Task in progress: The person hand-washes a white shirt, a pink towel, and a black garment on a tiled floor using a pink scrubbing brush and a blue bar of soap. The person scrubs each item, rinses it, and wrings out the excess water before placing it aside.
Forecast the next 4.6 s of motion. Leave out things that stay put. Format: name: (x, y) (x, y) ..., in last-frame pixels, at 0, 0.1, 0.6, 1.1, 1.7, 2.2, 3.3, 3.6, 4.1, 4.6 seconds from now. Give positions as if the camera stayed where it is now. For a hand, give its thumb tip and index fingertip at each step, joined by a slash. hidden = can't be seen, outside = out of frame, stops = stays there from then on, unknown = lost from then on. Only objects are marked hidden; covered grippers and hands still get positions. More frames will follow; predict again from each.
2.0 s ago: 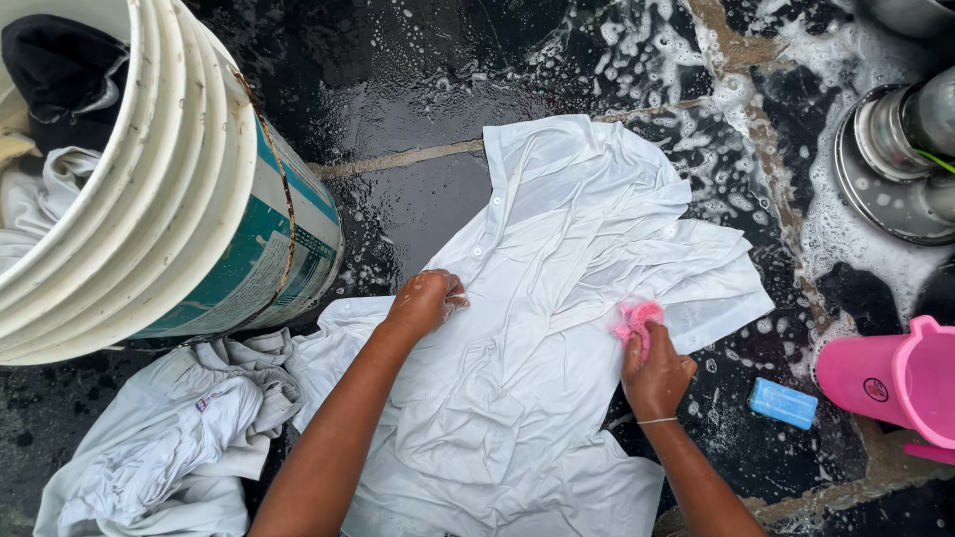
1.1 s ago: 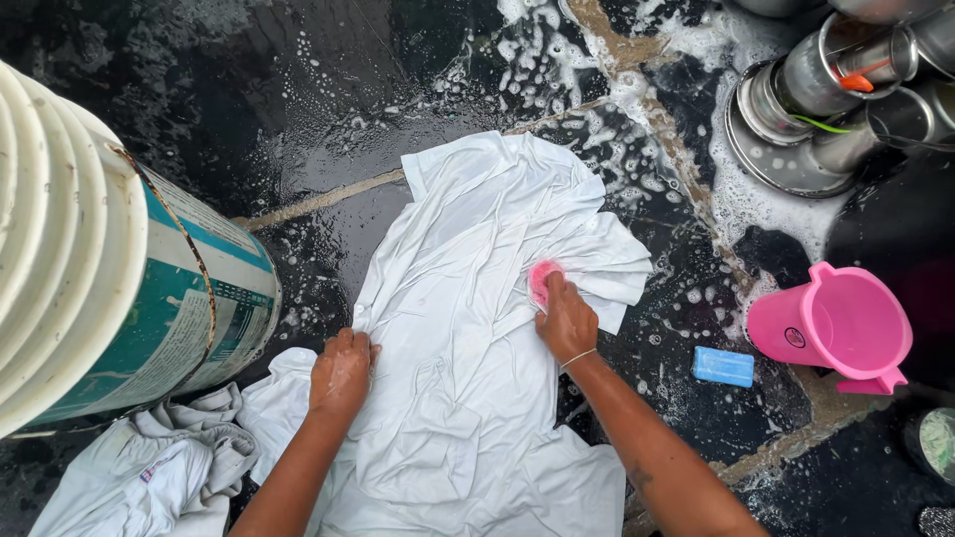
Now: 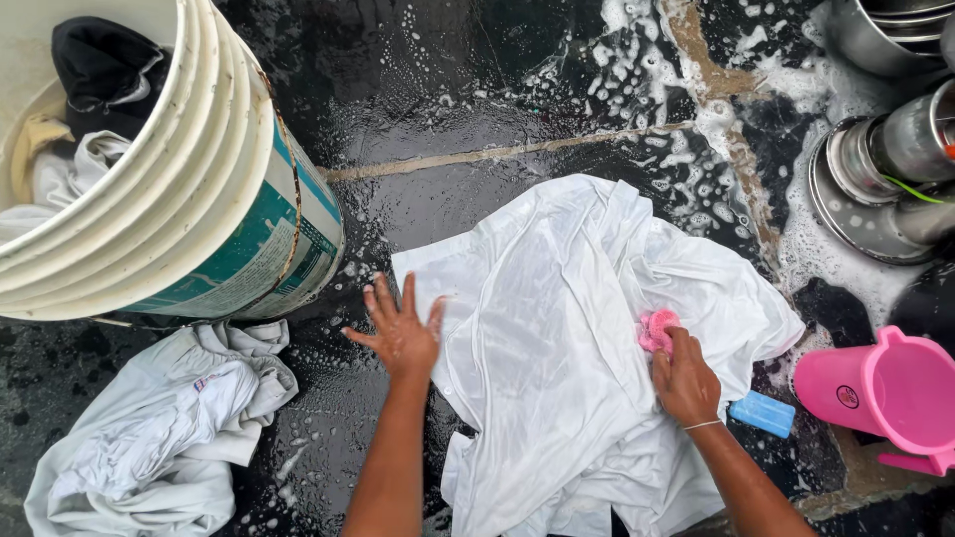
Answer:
white shirt: (582, 351) (583, 349) (603, 366) (588, 354) (575, 377) (549, 388) (540, 399) (528, 419) outside (654, 379)
pink scrubbing brush: (658, 333) (660, 313) (630, 322) (338, 346) (391, 336) (447, 321) (753, 254) (902, 318) stops
left hand: (456, 309)/(422, 281) (429, 314)/(404, 291) (507, 311)/(510, 292) (384, 382)/(371, 373) (383, 387)/(368, 393) (365, 403)/(352, 398) (395, 395)/(374, 369) outside/(548, 529) outside unknown
right hand: (659, 351)/(672, 330) (650, 330)/(665, 312) (629, 338)/(644, 321) (384, 331)/(376, 322) (444, 339)/(439, 332) (469, 348)/(462, 342) (748, 260)/(758, 256) (897, 243)/(935, 204) outside (652, 443)/(630, 407)

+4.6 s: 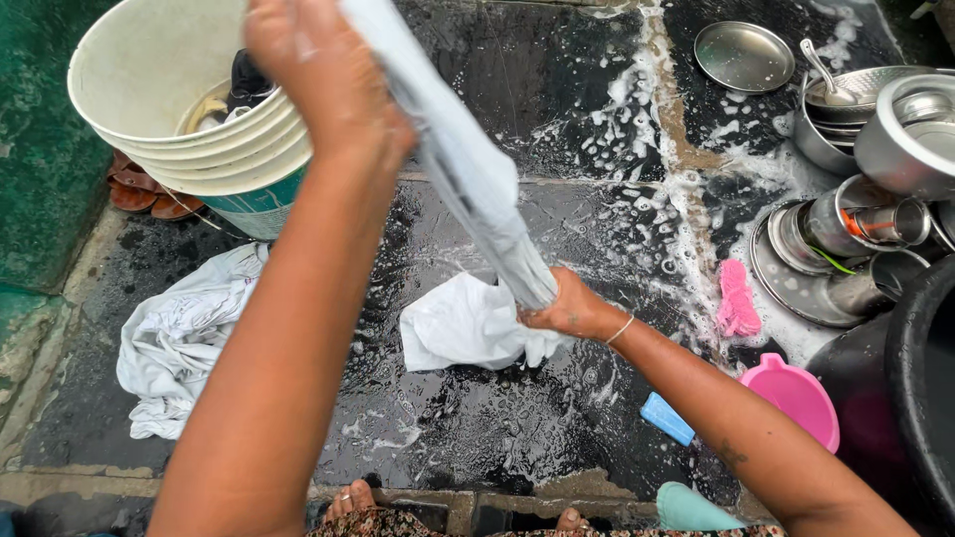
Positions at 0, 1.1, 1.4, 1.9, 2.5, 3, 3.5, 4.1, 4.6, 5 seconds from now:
white shirt: (485, 216) (538, 306) (518, 322) (517, 274) (505, 187) (544, 208) (618, 148) (610, 77) (523, 100) (477, 154)
left hand: outside/(320, 7) (552, 275)/(549, 247) (544, 308)/(559, 295) (549, 256)/(530, 238) (539, 181)/(515, 157) (589, 201)/(596, 169) (582, 278)/(581, 219) (572, 222)/(557, 197) (575, 167)/(552, 165) (526, 197)/(498, 197)
right hand: (523, 322)/(516, 300) (553, 204)/(548, 187) (554, 250)/(536, 194) (516, 196)/(526, 196) (494, 225)/(538, 178) (512, 254)/(514, 200) (557, 164)/(555, 156) (552, 137)/(584, 121) (559, 199)/(540, 192) (515, 227)/(495, 225)

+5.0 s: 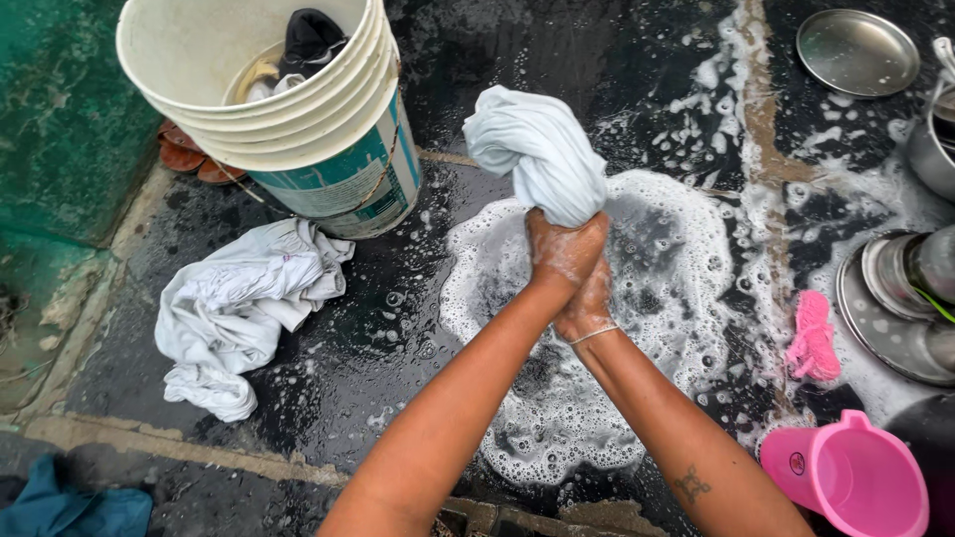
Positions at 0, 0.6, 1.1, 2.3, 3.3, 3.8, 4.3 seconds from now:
white shirt: (545, 157) (256, 270) stops
white and teal bucket: (276, 97) (276, 97) (276, 97) (299, 91) (387, 117) (382, 129) (298, 63)
black garment: (313, 42) (313, 42) (313, 42) (313, 42) (270, 21) outside (498, 77)
pink striped towel: hidden hidden hidden hidden hidden (265, 141) (491, 208)
left hand: (594, 213)/(562, 207) (374, 457)/(358, 432) (392, 485)/(384, 465) (348, 205)/(348, 204) (394, 245)/(389, 248) (389, 252)/(386, 249) (348, 131)/(328, 142)
right hand: (576, 242)/(554, 236) (407, 472)/(401, 437) (446, 446)/(438, 400) (461, 243)/(469, 212) outside outside (630, 70)/(666, 15)

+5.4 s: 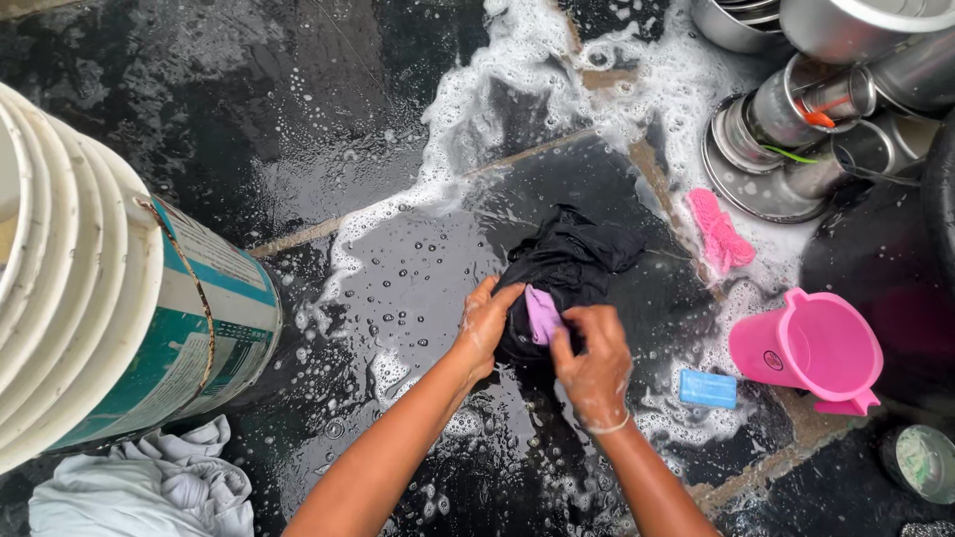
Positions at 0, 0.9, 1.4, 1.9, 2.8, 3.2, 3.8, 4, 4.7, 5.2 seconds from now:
black garment: (564, 272) (377, 398) (317, 410) (352, 523) (352, 523) (352, 523) (352, 523) (307, 432) (263, 422) (263, 422)
pink striped towel: (542, 315) (404, 378) (609, 191) (667, 406) (664, 78) (579, 218) (565, 234) (565, 234) (593, 225) (561, 281)
left hand: (520, 289)/(525, 288) (375, 339)/(314, 304) (174, 490)/(133, 441) (754, 413)/(705, 318) (551, 2)/outside (462, 285)/(461, 273) (481, 333)/(449, 311) (411, 359)/(379, 347) (563, 387)/(555, 377) (484, 357)/(456, 369)
right hand: (555, 331)/(567, 313) (428, 371)/(413, 371) (800, 238)/(824, 205) (690, 355)/(685, 346) outside (753, 371)/(751, 360) (637, 344)/(640, 332) (570, 289)/(575, 280) (555, 182)/(542, 180) (610, 150)/(603, 149)

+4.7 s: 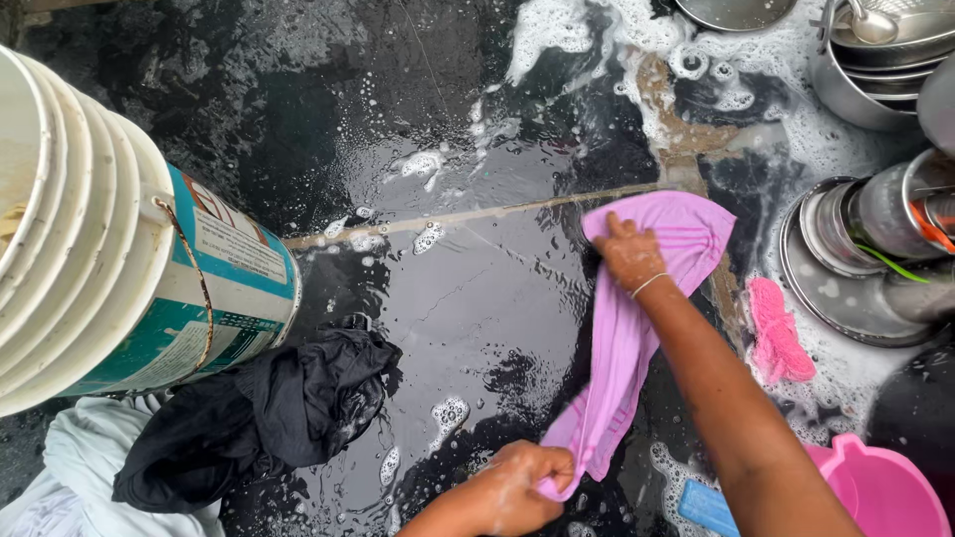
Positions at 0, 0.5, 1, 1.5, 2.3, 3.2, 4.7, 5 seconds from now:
pink striped towel: (634, 313) (580, 372) (607, 328) (592, 333) (557, 350) (562, 344) (559, 337) (560, 353)
pink plastic mug: (880, 489) (880, 489) (880, 489) (802, 514) (874, 486) (863, 494) stops
blue soap bar: (707, 507) (707, 507) (707, 507) (707, 507) (707, 507) (447, 422) (462, 354) (671, 269)
left hand: (551, 494)/(544, 481) (463, 452)/(429, 459) (456, 486)/(459, 467) (539, 449)/(528, 382) (465, 471)/(439, 391) (457, 494)/(440, 403) (468, 491)/(434, 388) (466, 492)/(432, 388)
right hand: (607, 251)/(594, 244) (675, 234)/(667, 230) (923, 321)/(933, 310) outside outside/(807, 507) (462, 431)/(472, 402) (457, 382)/(453, 355) (635, 279)/(642, 270)

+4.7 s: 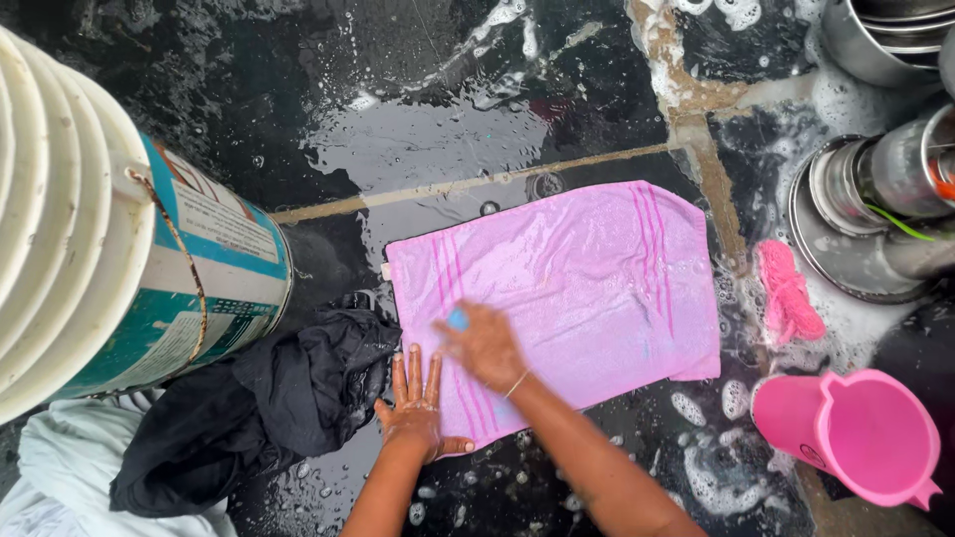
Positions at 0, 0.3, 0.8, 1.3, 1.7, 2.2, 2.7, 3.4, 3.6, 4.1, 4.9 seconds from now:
pink striped towel: (560, 298) (561, 314) (561, 316) (568, 311) (567, 310) (562, 328) (558, 311) (537, 294) (556, 293) stops
blue soap bar: (458, 319) (667, 225) (703, 218) (582, 211) (458, 388) (591, 381) (749, 501) stops
left hand: (474, 454)/(432, 355) (472, 455)/(431, 355) (471, 454)/(428, 354) (475, 451)/(431, 353) (459, 465)/(435, 355) (456, 481)/(426, 359) (439, 421)/(453, 360) (397, 335)/(391, 298) (391, 350)/(391, 312) stops
right hand: (455, 348)/(449, 320) (632, 237)/(639, 228) (661, 217)/(679, 208) (554, 228)/(567, 211) (470, 404)/(458, 371) (590, 386)/(590, 371) (671, 438)/(701, 419) (623, 284)/(680, 272) (411, 339)/(428, 292) (438, 300)/(469, 261) (435, 368)/(459, 315)

